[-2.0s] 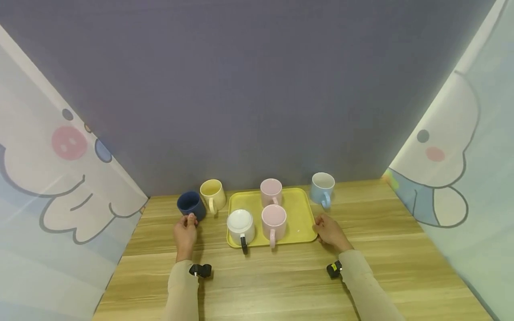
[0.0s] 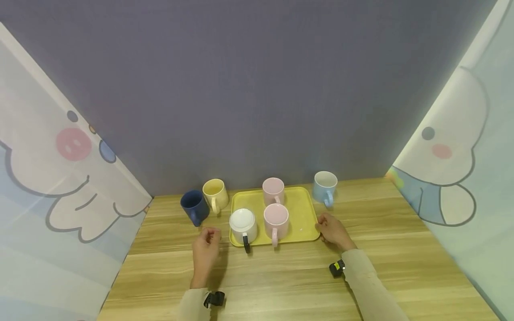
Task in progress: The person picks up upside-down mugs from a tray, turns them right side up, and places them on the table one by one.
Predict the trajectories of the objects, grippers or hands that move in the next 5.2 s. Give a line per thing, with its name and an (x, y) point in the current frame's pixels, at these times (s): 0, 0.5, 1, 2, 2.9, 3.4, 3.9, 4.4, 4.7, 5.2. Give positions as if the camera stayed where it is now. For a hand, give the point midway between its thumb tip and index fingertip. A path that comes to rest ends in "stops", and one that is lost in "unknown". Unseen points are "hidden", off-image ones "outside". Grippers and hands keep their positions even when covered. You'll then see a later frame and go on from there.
white mug with black handle: (243, 225) (243, 225) (243, 224) (242, 220) (237, 197) (240, 190) (242, 188) (245, 189) (247, 191) (255, 192)
left hand: (215, 236) (243, 246) (249, 244) (243, 239) (237, 215) (239, 206) (238, 203) (232, 205) (235, 209) (244, 211)
right hand: (320, 229) (320, 230) (320, 229) (321, 229) (320, 230) (320, 230) (321, 230) (320, 230) (320, 230) (299, 219)

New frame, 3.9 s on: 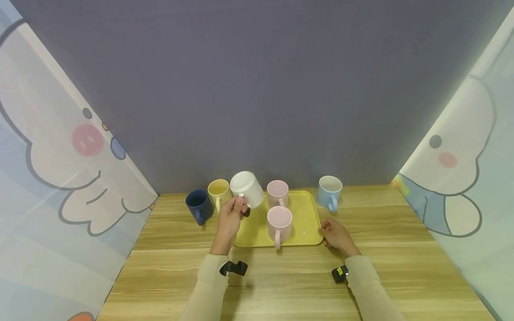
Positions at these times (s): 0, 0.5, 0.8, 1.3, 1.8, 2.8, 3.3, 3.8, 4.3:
white mug with black handle: (247, 189) (250, 190) (251, 192) (259, 193) (269, 193) (281, 194) (328, 195) (361, 196) (355, 199)
left hand: (242, 204) (237, 205) (239, 209) (248, 211) (257, 213) (268, 219) (233, 229) stops
right hand: (323, 234) (323, 234) (323, 234) (302, 222) (281, 213) (292, 216) (333, 215) (362, 211) (358, 213)

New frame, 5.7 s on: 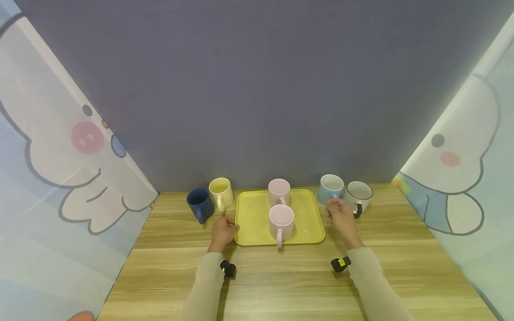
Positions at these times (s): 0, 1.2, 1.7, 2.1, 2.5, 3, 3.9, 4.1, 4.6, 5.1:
pink mug: (279, 192) (279, 192) (281, 192) (283, 192) (284, 190) (289, 182) (288, 179) (288, 179) (290, 174) (291, 175)
right hand: (330, 205) (288, 205) (289, 205) (291, 203) (294, 200) (299, 191) (300, 187) (301, 187) (304, 188) (306, 190)

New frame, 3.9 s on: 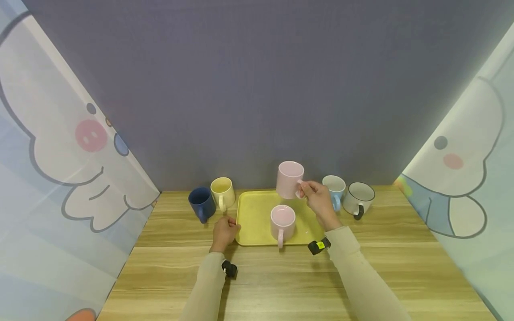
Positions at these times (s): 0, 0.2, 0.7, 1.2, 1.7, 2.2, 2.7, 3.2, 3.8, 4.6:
pink mug: (290, 179) (290, 179) (292, 174) (292, 175) (295, 176) (295, 176) (292, 177) (279, 184) (275, 188) (235, 195)
left hand: (236, 229) (236, 229) (235, 229) (236, 229) (236, 229) (236, 229) (247, 218) (273, 206) (269, 210) (230, 217)
right hand: (302, 188) (303, 188) (306, 189) (308, 191) (308, 193) (309, 194) (306, 195) (292, 206) (284, 212) (321, 215)

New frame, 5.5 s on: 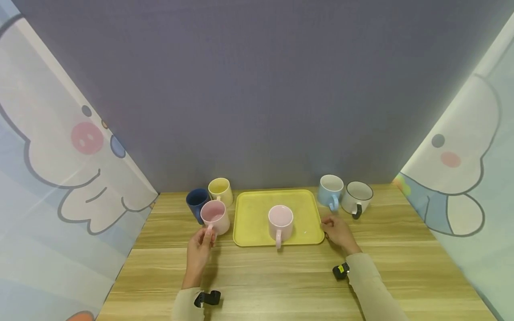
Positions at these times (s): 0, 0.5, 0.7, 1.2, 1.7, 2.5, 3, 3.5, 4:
pink mug: (280, 222) (280, 222) (280, 222) (280, 222) (280, 222) (282, 219) (281, 218) (280, 214) (279, 203)
left hand: (209, 236) (206, 238) (206, 237) (202, 233) (239, 228) (285, 240) (281, 235) (278, 228) (275, 217)

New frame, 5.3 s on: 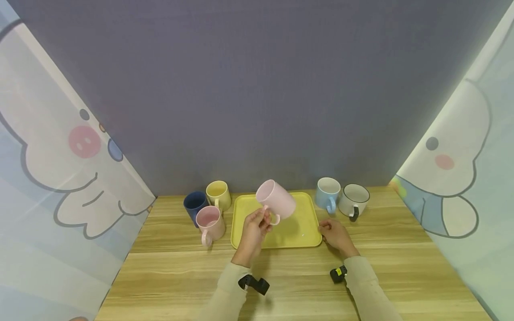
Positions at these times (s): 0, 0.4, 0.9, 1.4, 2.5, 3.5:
pink mug: (275, 199) (270, 200) (267, 202) (269, 204) (289, 209) (342, 222)
left hand: (265, 216) (256, 217) (255, 221) (259, 224) (273, 235) (248, 255)
right hand: (322, 231) (322, 231) (322, 230) (294, 226) (302, 229) (352, 242)

